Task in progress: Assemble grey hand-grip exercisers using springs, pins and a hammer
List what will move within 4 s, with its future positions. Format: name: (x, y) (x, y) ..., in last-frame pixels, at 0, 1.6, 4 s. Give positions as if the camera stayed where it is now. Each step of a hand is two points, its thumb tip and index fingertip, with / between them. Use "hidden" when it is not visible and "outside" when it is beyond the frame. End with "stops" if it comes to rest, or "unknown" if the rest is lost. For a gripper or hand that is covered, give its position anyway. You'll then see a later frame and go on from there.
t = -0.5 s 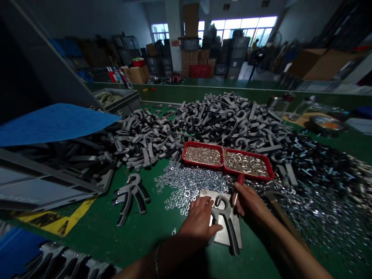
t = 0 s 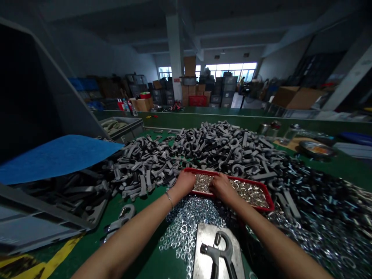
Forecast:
left hand: (199, 179)/(198, 177) (220, 253)/(219, 258) (218, 228)/(219, 233)
right hand: (212, 186)/(213, 190) (233, 265)/(223, 256) unknown

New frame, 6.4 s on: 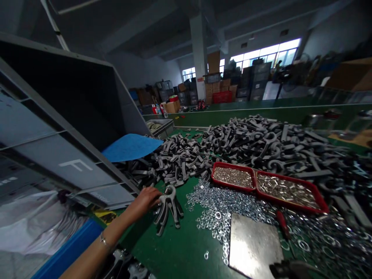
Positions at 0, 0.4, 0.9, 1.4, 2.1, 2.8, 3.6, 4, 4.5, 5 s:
claw hammer with wooden handle: hidden outside (294, 265) stops
grey T-shaped grip handle: hidden hidden (180, 181) (208, 255) (227, 256) (242, 262) (240, 276) outside (249, 248) outside
steel coil spring: hidden hidden hidden hidden (255, 277) outside outside (279, 277) (275, 260) (273, 273)
left hand: (163, 198)/(165, 196) (178, 181)/(182, 181) (178, 185)/(183, 181) (204, 255)/(210, 253) (245, 262)/(243, 257) (266, 274)/(259, 268) outside outside/(257, 271) (252, 256)/(250, 238) outside

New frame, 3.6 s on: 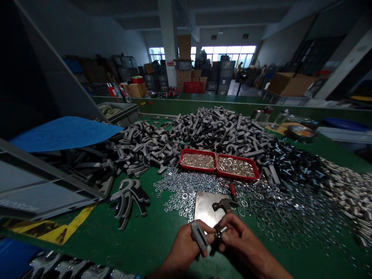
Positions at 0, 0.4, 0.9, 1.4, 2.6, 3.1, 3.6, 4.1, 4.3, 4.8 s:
grey T-shaped grip handle: (199, 237) (203, 238) (208, 214) (220, 247) (217, 218) (215, 207) (215, 209) (215, 210) (215, 217) (218, 220)
steel coil spring: (221, 231) (226, 227) (225, 216) (223, 226) (213, 205) (207, 196) (207, 197) (207, 199) (208, 202) (213, 206)
adjustment screw with black knob: hidden hidden hidden hidden hidden hidden (304, 178) (230, 215) (227, 222) (226, 226)
left hand: (216, 237)/(213, 236) (208, 244)/(212, 229) (210, 219)/(208, 207) (224, 233)/(225, 238) (220, 208)/(220, 208) (219, 198)/(219, 207) unknown
right hand: (224, 236)/(222, 230) (225, 231)/(222, 225) (224, 219)/(221, 214) (239, 234)/(234, 231) (223, 226)/(222, 220) (281, 191)/(276, 190) (294, 177)/(297, 177) (233, 221)/(230, 216) (230, 228)/(227, 220) (229, 225)/(229, 231)

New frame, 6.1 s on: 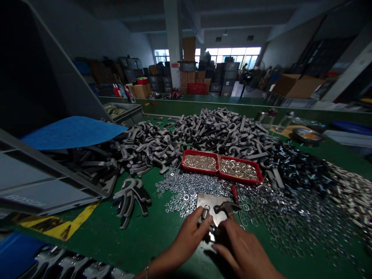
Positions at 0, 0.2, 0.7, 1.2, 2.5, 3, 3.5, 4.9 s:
claw hammer with wooden handle: (230, 215) (230, 215) (230, 215) (230, 215) hidden hidden (257, 239) hidden
grey T-shaped grip handle: (210, 228) (213, 230) (214, 222) (210, 230) hidden (225, 215) (225, 215) (222, 220)
steel coil spring: (205, 214) (214, 224) (207, 209) (206, 224) hidden (231, 222) stops
left hand: (212, 217)/(212, 222) (218, 225)/(217, 230) (211, 211)/(215, 212) (211, 220)/(214, 223) (233, 175)/(236, 177) (231, 165)/(232, 167) (230, 203)/(228, 204) (220, 240)/(226, 197)
right hand: (215, 242)/(214, 240) (220, 231)/(213, 255) (219, 229)/(217, 238) (217, 229)/(214, 249) unknown

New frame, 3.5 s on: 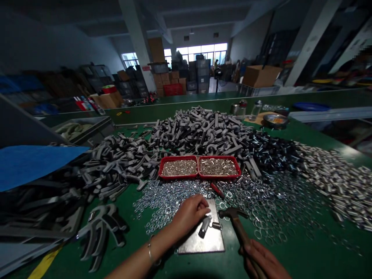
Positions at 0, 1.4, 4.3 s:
claw hammer with wooden handle: (242, 236) hidden (247, 221)
grey T-shaped grip handle: (204, 226) (203, 229) (214, 225)
steel coil spring: (216, 226) (215, 227) (213, 211)
left hand: (210, 207)/(209, 208) (206, 250)/(207, 201) (172, 158)/(174, 154)

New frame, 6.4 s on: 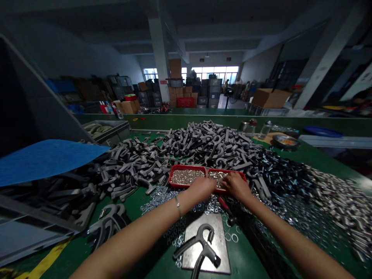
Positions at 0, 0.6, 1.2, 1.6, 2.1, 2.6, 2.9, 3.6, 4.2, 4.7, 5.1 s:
red-handled screwdriver: (224, 206) (224, 206) (224, 206) (224, 206) (224, 206) (224, 206) (224, 206) (224, 206) (227, 201) (219, 213) (212, 224)
claw hammer with wooden handle: (256, 236) (256, 236) (256, 236) (256, 236) (256, 236) (254, 239) (237, 240) (259, 243) (256, 243) stops
grey T-shaped grip handle: (206, 253) (206, 253) (206, 253) (206, 253) (205, 252) (210, 251) (211, 251) (200, 260) (195, 236) stops
steel coil spring: (210, 236) (210, 236) (210, 236) (210, 236) (207, 232) (209, 233) (209, 230) (209, 223) (199, 224) (198, 221) (198, 221)
adjustment screw with black knob: (217, 263) (217, 263) (217, 263) (217, 263) (216, 255) (218, 255) (219, 257) hidden hidden hidden hidden
grey hook-shaped grip handle: (195, 240) (195, 240) (195, 240) (195, 240) (202, 231) (201, 228) (201, 229) (209, 247) stops
right hand: (223, 182)/(224, 183) (220, 185)/(220, 188) (215, 225)/(215, 230) (215, 221)/(215, 226) (214, 226)/(212, 228) (258, 251)/(260, 251) (244, 254)/(234, 240) (260, 245)/(256, 248) (226, 206)/(227, 206) (211, 214)/(211, 217) (203, 225)/(204, 224)

